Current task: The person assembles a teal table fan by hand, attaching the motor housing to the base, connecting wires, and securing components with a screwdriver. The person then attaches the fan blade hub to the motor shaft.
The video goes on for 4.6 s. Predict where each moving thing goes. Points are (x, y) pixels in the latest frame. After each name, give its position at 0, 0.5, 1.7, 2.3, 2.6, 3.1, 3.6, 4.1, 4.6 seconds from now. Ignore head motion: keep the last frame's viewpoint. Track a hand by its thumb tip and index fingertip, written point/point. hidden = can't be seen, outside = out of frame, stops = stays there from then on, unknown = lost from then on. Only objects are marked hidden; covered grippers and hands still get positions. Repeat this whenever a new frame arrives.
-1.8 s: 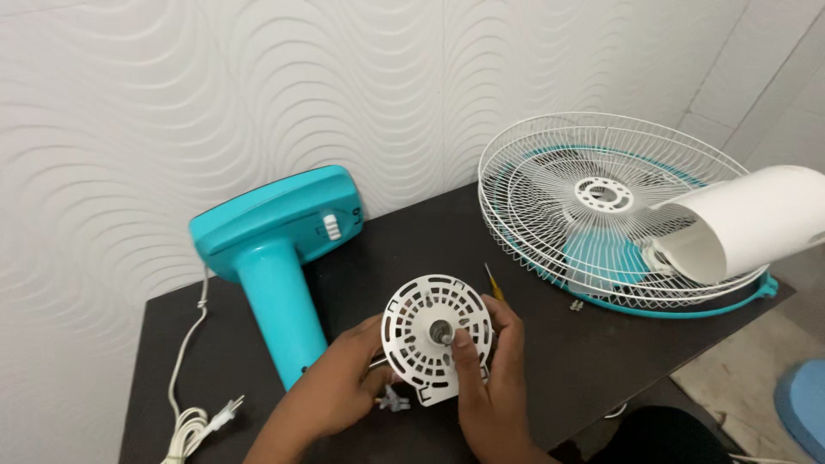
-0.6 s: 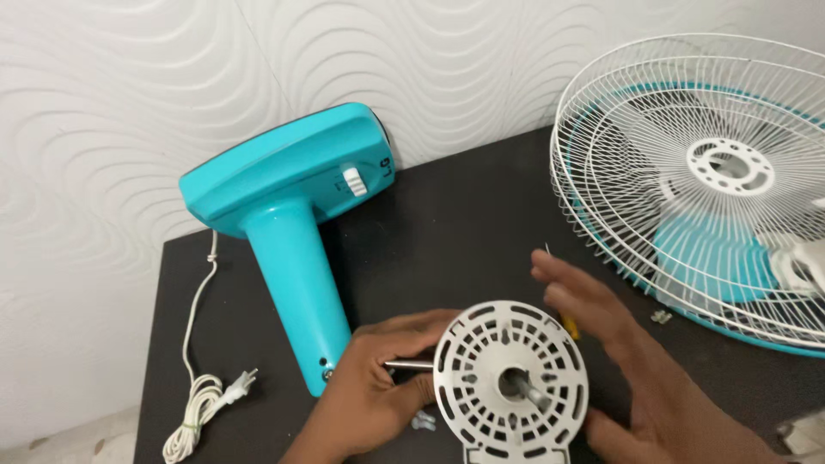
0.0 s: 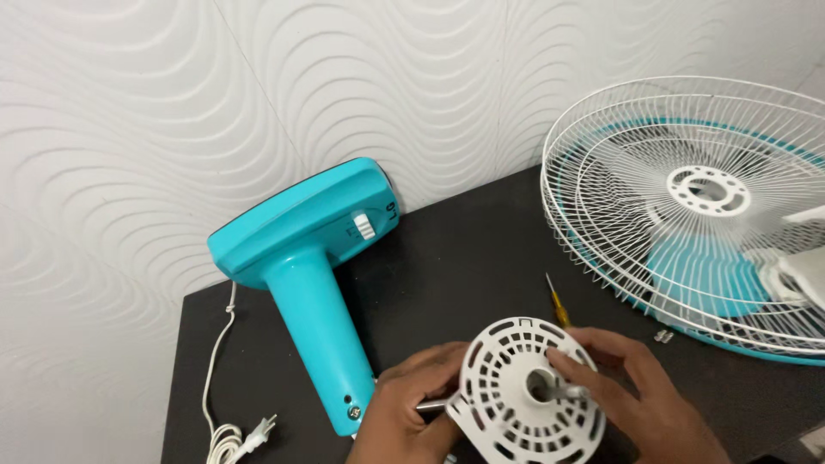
fan motor with round white slotted cover: (531, 391) (535, 401) (558, 415) (532, 426) (534, 428) (541, 430) (540, 432) (537, 429) (535, 425)
left hand: (464, 415)/(481, 358) (470, 429)/(499, 402) (499, 442)/(497, 359) outside/(517, 401) outside/(502, 414) outside/(512, 409) stops
right hand: (572, 423)/(554, 369) (583, 421)/(567, 390) outside/(550, 429) outside/(548, 381) outside/(604, 341) outside/(537, 377) outside/(539, 377) outside/(544, 367) (635, 408)/(625, 345)

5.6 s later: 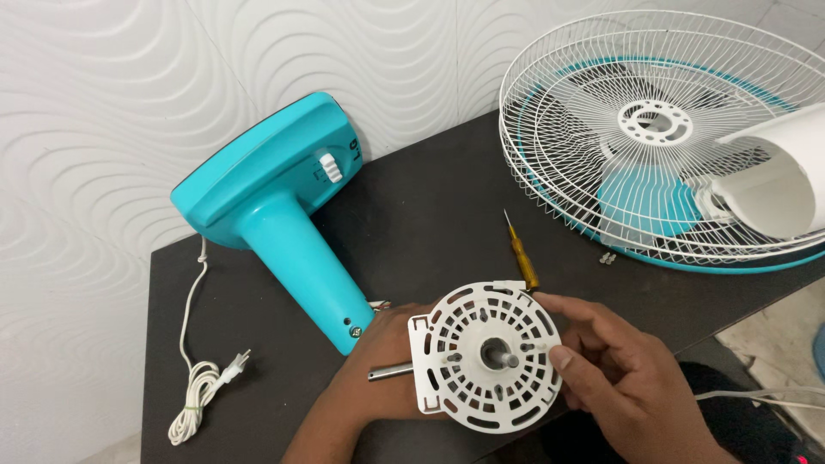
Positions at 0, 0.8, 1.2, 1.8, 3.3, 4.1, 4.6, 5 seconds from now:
left hand: (468, 406)/(467, 340) (466, 398)/(472, 329) (467, 398)/(473, 321) (466, 400)/(470, 301) (468, 399)/(474, 319) (465, 405)/(470, 309) (466, 399)/(474, 316) (464, 403)/(471, 315)
right hand: (558, 352)/(550, 309) (562, 348)/(549, 305) (560, 351)/(550, 306) (564, 351)/(558, 310) (583, 355)/(579, 311) (512, 442)/(541, 301) (512, 448)/(542, 299) (588, 358)/(628, 293)

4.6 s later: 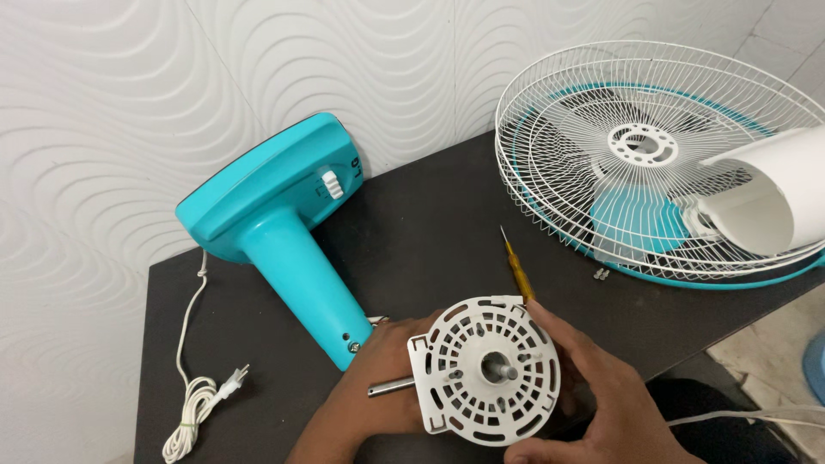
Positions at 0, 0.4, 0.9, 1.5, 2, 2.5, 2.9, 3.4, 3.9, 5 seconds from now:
small metal screw: hidden hidden hidden hidden (609, 281) (607, 282) (599, 321) (594, 330) (607, 315) (523, 348)
left hand: (463, 408)/(470, 325) (461, 412)/(467, 325) (458, 410)/(459, 348) (460, 408)/(465, 351) (459, 413)/(466, 336) (462, 410)/(463, 334) (461, 407)/(462, 333) (465, 410)/(470, 338) (463, 416)/(467, 321) (467, 418)/(470, 322)
right hand: (509, 454)/(535, 308) (581, 366)/(617, 302) (619, 298)/(624, 279) (616, 291)/(618, 271) (617, 290)/(621, 276) (611, 291)/(618, 281) (597, 329)/(607, 321) (605, 349)/(601, 329) (619, 334)/(618, 311) (537, 362)/(527, 343)

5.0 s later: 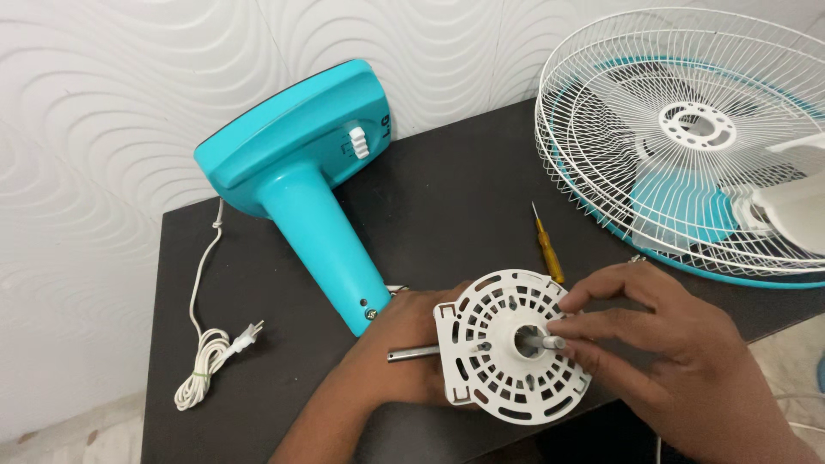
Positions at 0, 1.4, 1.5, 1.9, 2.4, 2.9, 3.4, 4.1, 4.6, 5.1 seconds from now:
left hand: (485, 400)/(497, 303) (487, 404)/(499, 303) (486, 404)/(499, 302) (484, 402)/(491, 316) (491, 390)/(495, 259) (492, 383)/(495, 256) (490, 385)/(489, 246) (490, 386)/(502, 288) (494, 390)/(503, 292) (494, 393)/(501, 300)
right hand: (567, 352)/(558, 331) (570, 353)/(580, 330) (572, 355)/(574, 331) (565, 354)/(568, 327) (573, 348)/(572, 324) (572, 342)/(574, 316) (565, 343)/(576, 318) (570, 351)/(569, 324) (571, 351)/(568, 325) (625, 322)/(654, 289)

